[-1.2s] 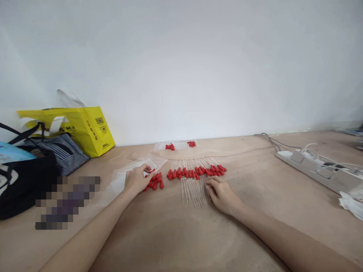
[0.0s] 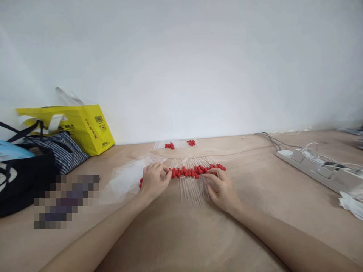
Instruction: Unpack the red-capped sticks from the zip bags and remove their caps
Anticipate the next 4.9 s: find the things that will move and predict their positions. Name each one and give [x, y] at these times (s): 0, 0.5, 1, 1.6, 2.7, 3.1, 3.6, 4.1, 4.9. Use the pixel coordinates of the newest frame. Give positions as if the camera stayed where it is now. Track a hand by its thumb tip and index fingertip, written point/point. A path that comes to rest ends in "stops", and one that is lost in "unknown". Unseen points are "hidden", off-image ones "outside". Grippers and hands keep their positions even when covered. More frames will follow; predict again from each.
red cap: [170, 172] [185, 189] [187, 189] [187, 191] [137, 171] hidden hidden hidden hidden
clear stick: [180, 166] [195, 188] [195, 189] [196, 191] [211, 183] [210, 184] hidden hidden hidden
red cap: hidden hidden hidden hidden hidden hidden hidden [180, 183] [187, 190]
clear stick: hidden hidden hidden hidden hidden hidden hidden [194, 180] [195, 190]
left hand: [170, 171]/[169, 174] [181, 189]/[182, 190] [186, 189]/[190, 186] [181, 191]/[190, 191] [144, 167]/[140, 174] [178, 173]/[177, 173] [210, 173]/[210, 173] [175, 185]/[177, 183] [185, 190]/[189, 189]
right hand: [209, 182]/[203, 176] [196, 188]/[189, 185] [193, 189]/[188, 186] [196, 189]/[191, 191] [216, 185]/[209, 185] [214, 182]/[207, 182] [220, 172]/[216, 171] [203, 185]/[198, 173] [197, 188]/[190, 187]

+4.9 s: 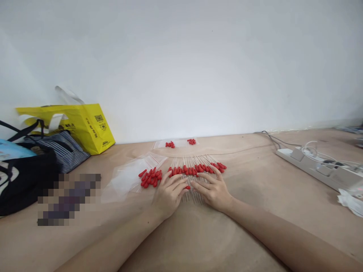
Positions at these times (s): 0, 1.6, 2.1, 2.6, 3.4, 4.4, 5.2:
clear stick: [196, 188] [212, 183] hidden hidden hidden hidden hidden
red cap: hidden hidden hidden hidden hidden [180, 185] [188, 192]
clear stick: hidden hidden hidden hidden hidden [193, 182] [197, 192]
left hand: [186, 188]/[189, 187] [172, 165]/[169, 169] [171, 166]/[167, 165] [169, 163]/[163, 166] [166, 162]/[163, 168] [181, 184]/[181, 187] [188, 191]/[191, 191]
right hand: [197, 186]/[191, 185] [213, 181]/[208, 182] [217, 175]/[211, 176] [217, 176]/[211, 176] [216, 178]/[209, 177] [204, 183]/[200, 173] [199, 190]/[193, 190]

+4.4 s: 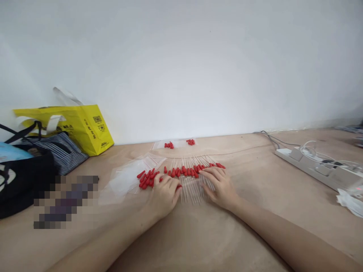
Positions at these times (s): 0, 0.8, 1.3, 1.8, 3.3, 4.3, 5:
red cap: [179, 186] [187, 194] [187, 196] [173, 183] hidden hidden hidden
clear stick: [192, 184] [196, 194] [194, 195] [207, 183] hidden hidden hidden
red cap: hidden hidden hidden hidden [177, 171] [186, 193] [185, 196]
clear stick: hidden hidden hidden hidden [188, 166] [196, 192] [194, 196]
left hand: [179, 185]/[179, 188] [187, 193]/[189, 192] [180, 195]/[186, 200] [170, 184]/[175, 185] [177, 169]/[174, 175] [186, 193]/[189, 191] [179, 195]/[185, 200]
right hand: [203, 184]/[199, 174] [198, 191]/[191, 191] [198, 192]/[194, 193] [206, 182]/[203, 184] [207, 176]/[204, 167] [195, 191]/[193, 191] [196, 193]/[195, 194]

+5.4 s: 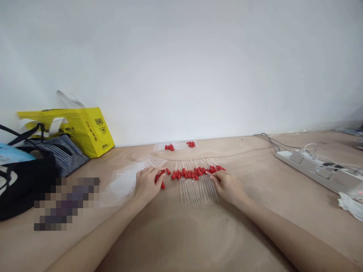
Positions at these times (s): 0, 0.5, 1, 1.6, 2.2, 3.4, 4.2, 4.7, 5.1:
clear stick: [210, 175] [216, 185] [214, 187] hidden hidden hidden hidden hidden hidden
red cap: hidden hidden hidden [179, 191] [185, 194] [169, 182] [155, 165] hidden hidden
clear stick: hidden hidden hidden [193, 185] [194, 193] [206, 182] [216, 186] [216, 188] hidden
left hand: [163, 174]/[165, 173] [175, 169]/[171, 175] [174, 170]/[170, 178] [180, 190]/[175, 194] [185, 194]/[188, 191] [168, 183]/[171, 184] [163, 164]/[157, 170] [176, 168]/[170, 171] [173, 164]/[168, 167]
right hand: [214, 178]/[211, 180] [220, 183]/[215, 179] [217, 182]/[209, 181] [205, 185]/[201, 176] [199, 191]/[192, 192] [207, 183]/[204, 182] [221, 184]/[212, 181] [218, 183]/[214, 183] [216, 183]/[215, 182]

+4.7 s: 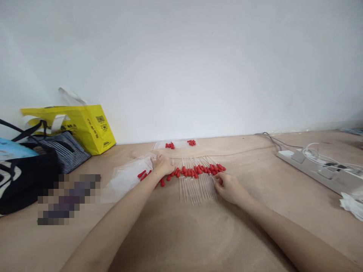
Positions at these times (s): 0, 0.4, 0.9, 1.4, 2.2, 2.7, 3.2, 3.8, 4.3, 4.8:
red cap: hidden hidden hidden [176, 173] [184, 197] [184, 200] [166, 185] hidden hidden hidden
clear stick: hidden hidden hidden [184, 166] [193, 197] [193, 200] [205, 182] [221, 180] [218, 187] hidden
left hand: [176, 166]/[170, 169] [173, 162]/[168, 165] [174, 166]/[169, 168] [174, 172]/[175, 176] [184, 196]/[185, 197] [181, 199]/[182, 203] [165, 185]/[168, 186] [169, 171]/[167, 170] [186, 167]/[181, 169] [180, 175]/[177, 178]
right hand: [217, 182]/[214, 182] [216, 181]/[215, 181] [215, 181]/[214, 180] [213, 177]/[209, 171] [193, 197]/[189, 194] [194, 199]/[193, 199] [208, 184]/[205, 186] [226, 179]/[221, 181] [221, 180]/[213, 181] [215, 174]/[212, 171]

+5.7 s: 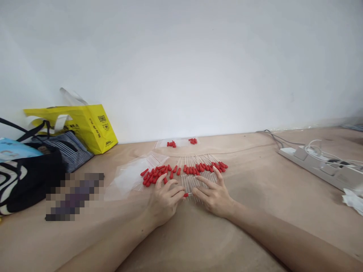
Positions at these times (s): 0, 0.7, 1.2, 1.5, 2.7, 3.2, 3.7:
red cap: [185, 195] [169, 179] [158, 163] [154, 161] hidden hidden hidden
clear stick: [195, 194] [201, 175] [200, 181] [198, 184] hidden hidden hidden
red cap: hidden hidden hidden hidden [178, 170] [185, 197] [186, 203]
clear stick: hidden hidden hidden hidden [189, 163] [196, 197] [195, 203]
left hand: [183, 194]/[184, 197] [168, 180]/[172, 177] [157, 167]/[156, 165] [156, 163]/[154, 163] [178, 172]/[178, 174] [184, 199]/[185, 200] [180, 205]/[183, 207]
right hand: [199, 192]/[194, 194] [204, 178]/[200, 175] [206, 185]/[198, 185] [204, 190]/[196, 188] [210, 175]/[207, 167] [199, 194]/[191, 196] [196, 201]/[193, 202]

